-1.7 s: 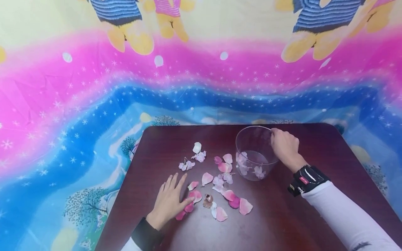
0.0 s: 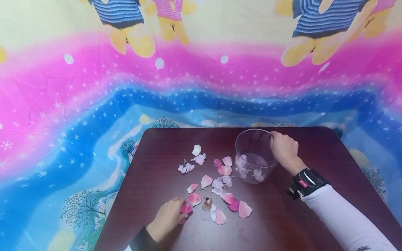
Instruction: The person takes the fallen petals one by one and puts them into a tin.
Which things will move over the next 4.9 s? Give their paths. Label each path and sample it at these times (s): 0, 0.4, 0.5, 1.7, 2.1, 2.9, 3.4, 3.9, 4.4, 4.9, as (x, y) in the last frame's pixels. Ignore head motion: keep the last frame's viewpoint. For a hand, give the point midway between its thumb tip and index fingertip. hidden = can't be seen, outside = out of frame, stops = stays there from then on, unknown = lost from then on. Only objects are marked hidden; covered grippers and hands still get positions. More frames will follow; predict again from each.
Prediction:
deep pink petal: (186, 208) (186, 204) (188, 201) (194, 182) (198, 174) (216, 163) (230, 156) (245, 152) (254, 149) (256, 160)
left hand: (187, 211) (186, 207) (186, 206) (191, 186) (196, 178) (212, 168) (227, 161) (242, 154) (251, 150) (263, 155)

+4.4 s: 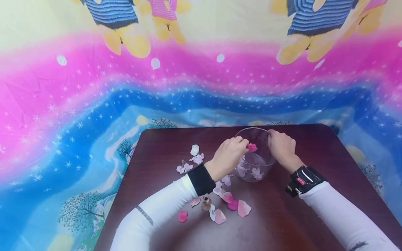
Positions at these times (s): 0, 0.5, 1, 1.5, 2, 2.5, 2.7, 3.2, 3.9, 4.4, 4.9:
deep pink petal: (252, 147) (253, 158) stops
left hand: (249, 149) (261, 153) (255, 155) unknown

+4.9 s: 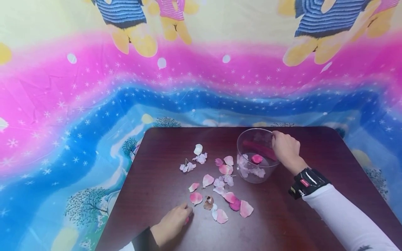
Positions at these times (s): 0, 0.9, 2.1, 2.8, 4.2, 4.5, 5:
deep pink petal: (187, 220) (195, 207) hidden hidden hidden (255, 161) (255, 161)
left hand: (188, 220) (195, 208) (215, 173) (234, 163) (267, 157) unknown

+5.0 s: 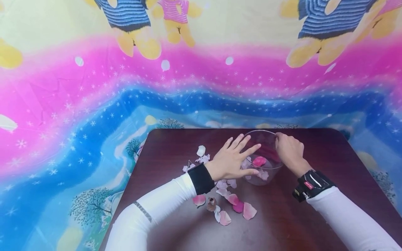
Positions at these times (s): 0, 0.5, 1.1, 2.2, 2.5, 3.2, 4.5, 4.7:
pale lilac blossom sprig: (188, 167) (188, 167) (188, 167) (188, 167) (188, 167) (192, 170) (201, 156) (204, 156)

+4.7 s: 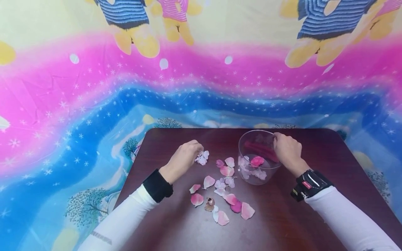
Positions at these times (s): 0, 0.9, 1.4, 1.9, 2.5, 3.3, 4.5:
pale lilac blossom sprig: (203, 155) (223, 155) (243, 155) (257, 153) hidden hidden (250, 167)
left hand: (202, 151) (222, 152) (240, 152) (254, 150) (269, 154) (264, 157) unknown

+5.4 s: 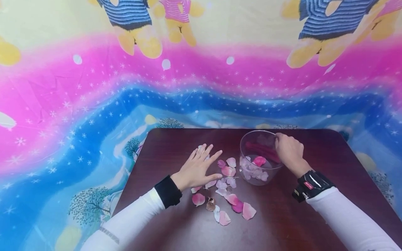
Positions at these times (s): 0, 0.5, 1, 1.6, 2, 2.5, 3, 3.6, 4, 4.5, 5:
narrow pink and white petal: (196, 189) (196, 189) (196, 189) (200, 187) (200, 188) (199, 187) (199, 178) (203, 173) (205, 169) (214, 166) hidden
broad pink and white petal: (199, 199) (199, 199) (199, 199) (199, 199) (199, 197) (199, 196) (198, 189) stops
left hand: (221, 164) (212, 170) (203, 182) (199, 189) (199, 191) (198, 190) (198, 183) (202, 178) (205, 173) (212, 170) (227, 164)

